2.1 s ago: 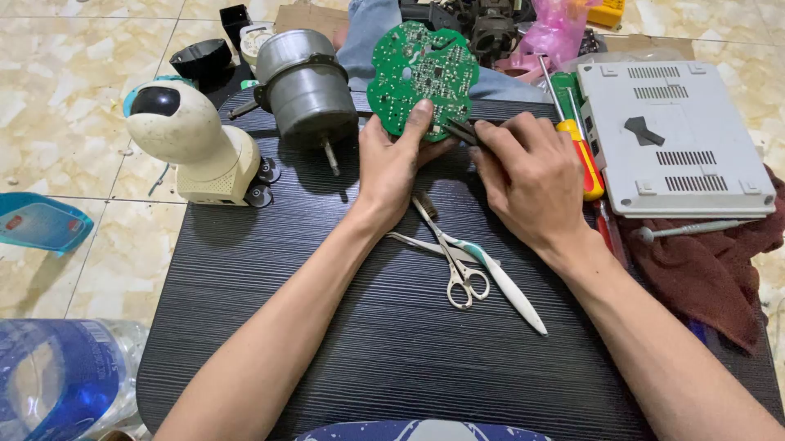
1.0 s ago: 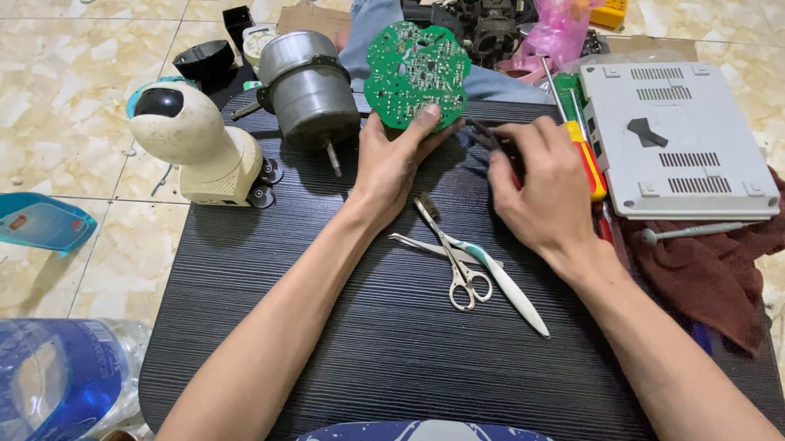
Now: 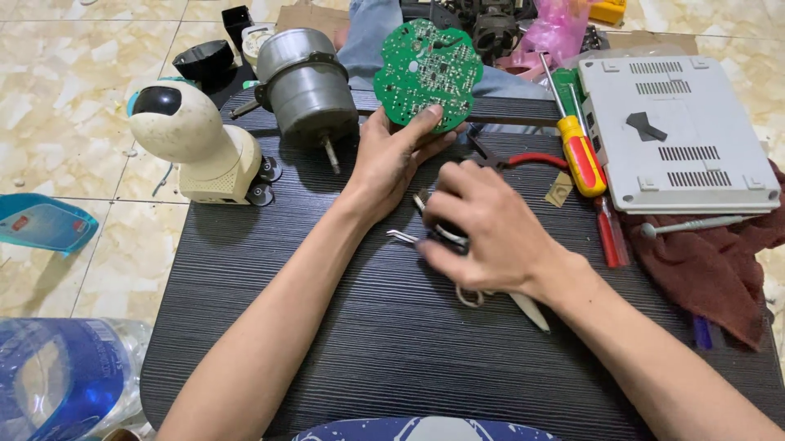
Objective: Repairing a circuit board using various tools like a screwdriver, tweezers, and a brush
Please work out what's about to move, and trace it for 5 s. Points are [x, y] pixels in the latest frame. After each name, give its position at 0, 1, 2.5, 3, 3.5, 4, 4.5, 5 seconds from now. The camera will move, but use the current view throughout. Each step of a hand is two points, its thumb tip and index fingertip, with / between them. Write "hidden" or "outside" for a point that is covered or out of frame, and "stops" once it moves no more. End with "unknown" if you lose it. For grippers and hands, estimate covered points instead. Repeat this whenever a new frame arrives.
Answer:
green circuit board: [428, 76] [428, 81] [430, 77] [445, 89] stops
metal tweezers: [415, 240] [407, 249] [445, 206] [488, 167] [481, 139] stops
white and teal toothbrush: [505, 281] [491, 302] [461, 284] stops
small white scissors: [467, 290] [416, 275] [434, 280] stops
left hand: [441, 106]/[430, 98] [440, 108]/[429, 102] [434, 101]/[427, 101] [450, 112]/[445, 108] [458, 118]/[444, 116] [438, 103]/[443, 116] [440, 112]/[445, 120] [438, 111]/[447, 117]
right hand: [424, 245]/[434, 223] [403, 270]/[404, 261] [449, 222]/[437, 197] [506, 180]/[482, 152] [489, 142]/[473, 126] [474, 144]/[482, 139] [472, 146]/[478, 151] [478, 141]/[482, 146]

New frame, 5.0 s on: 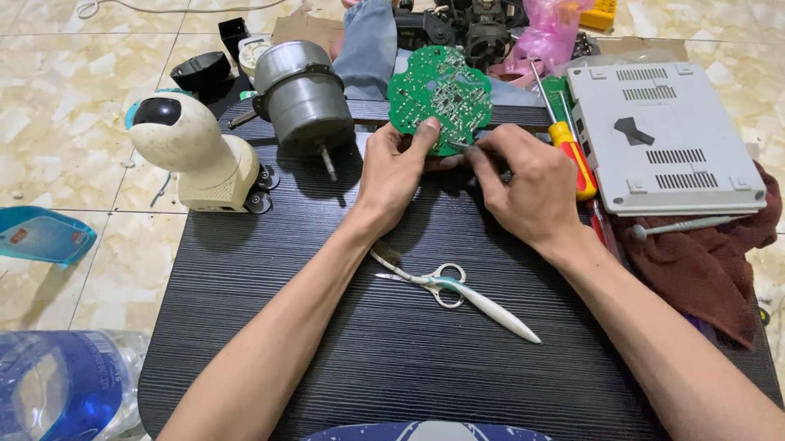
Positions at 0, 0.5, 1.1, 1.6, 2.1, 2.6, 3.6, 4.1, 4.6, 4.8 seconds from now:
left hand: [433, 120]/[441, 126] [435, 122]/[440, 128] [442, 124]/[446, 136] [437, 122]/[443, 137] [439, 121]/[444, 140] [440, 123]/[443, 141] [445, 128]/[444, 124] stops
right hand: [473, 149]/[476, 154] [468, 153]/[470, 159] [477, 154]/[481, 157] [470, 157]/[473, 162] [478, 151]/[481, 156] [471, 157]/[476, 158] [480, 147]/[486, 151] [488, 143]/[488, 150] stops

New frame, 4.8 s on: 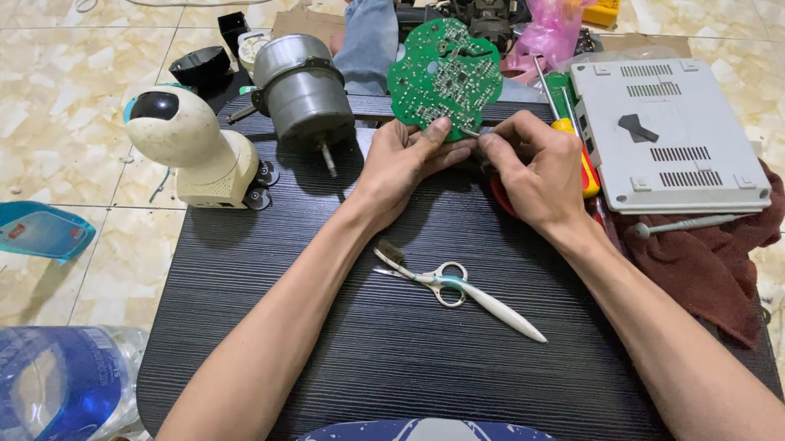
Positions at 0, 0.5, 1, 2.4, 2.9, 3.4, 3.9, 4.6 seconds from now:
left hand: [441, 123]/[445, 116] [443, 121]/[448, 118] [455, 132]/[447, 125] [433, 112]/[441, 134] [427, 111]/[433, 133] stops
right hand: [488, 139]/[486, 145] [489, 142]/[486, 143] [485, 142]/[484, 148] [472, 141]/[477, 143] stops

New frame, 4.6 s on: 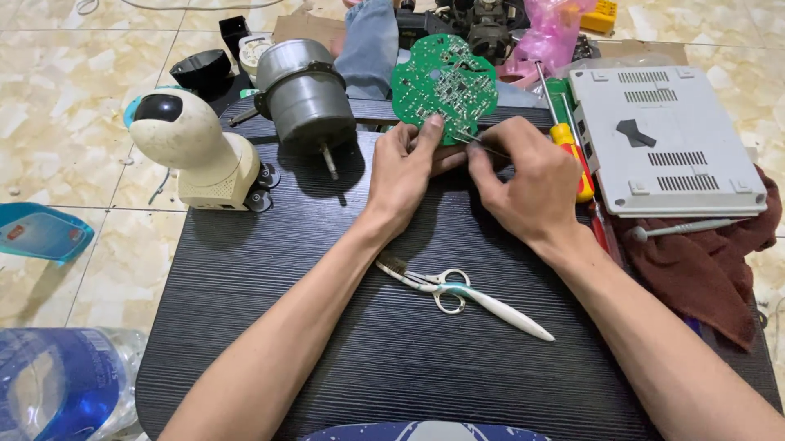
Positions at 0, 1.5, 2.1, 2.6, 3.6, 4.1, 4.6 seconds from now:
green circuit board: [444, 88] [442, 88] [447, 104] [458, 93] [428, 100] stops
metal tweezers: [482, 145] [485, 146] [488, 145] [533, 111] [515, 117] [487, 131] [486, 131]
left hand: [430, 118]/[438, 140] [428, 115]/[436, 139] [453, 108]/[447, 99] [460, 131]/[408, 82] [455, 120]/[442, 113] [462, 126]/[450, 123] [467, 130]/[454, 128]
right hand: [473, 148]/[479, 144] [484, 140]/[487, 147] [468, 138]/[464, 122] [513, 119]/[506, 124] [514, 111]/[489, 101] [487, 138]/[474, 112] [486, 136]/[472, 111]

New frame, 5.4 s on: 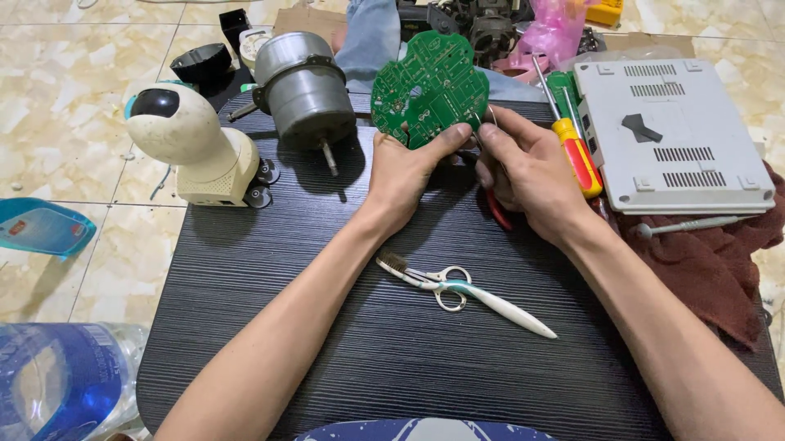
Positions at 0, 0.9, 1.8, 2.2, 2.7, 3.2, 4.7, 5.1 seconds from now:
left hand: [474, 126]/[458, 125] [473, 118]/[459, 124] [472, 123]/[460, 118] [473, 124]/[459, 120] [474, 128]/[460, 117] [477, 123]/[462, 124] [474, 127]/[462, 122] [476, 133]/[459, 108]

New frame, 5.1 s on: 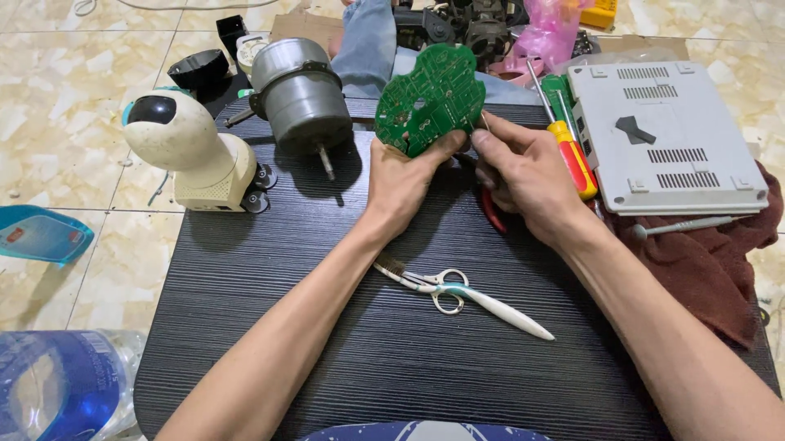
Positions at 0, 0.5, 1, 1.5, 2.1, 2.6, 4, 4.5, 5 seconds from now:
green circuit board: [430, 99] [447, 107] [460, 113] [458, 116] [442, 103] [416, 121] [429, 101] stops
metal tweezers: [481, 130] [484, 132] [493, 132] [493, 134] [495, 127] [464, 167] [486, 148] stops
left hand: [471, 139]/[454, 115] [464, 139]/[461, 148] [473, 137]/[461, 151] [468, 141]/[451, 167] [452, 131]/[455, 116] [383, 93]/[432, 89] [429, 97]/[427, 105] [442, 99]/[434, 114] [419, 94]/[418, 105]
right hand: [480, 136]/[469, 110] [481, 136]/[466, 119] [489, 133]/[479, 126] [485, 141]/[473, 123] [492, 136]/[491, 96] [454, 175]/[443, 137] [478, 146]/[475, 135] [478, 146]/[480, 132] [476, 148]/[471, 142]

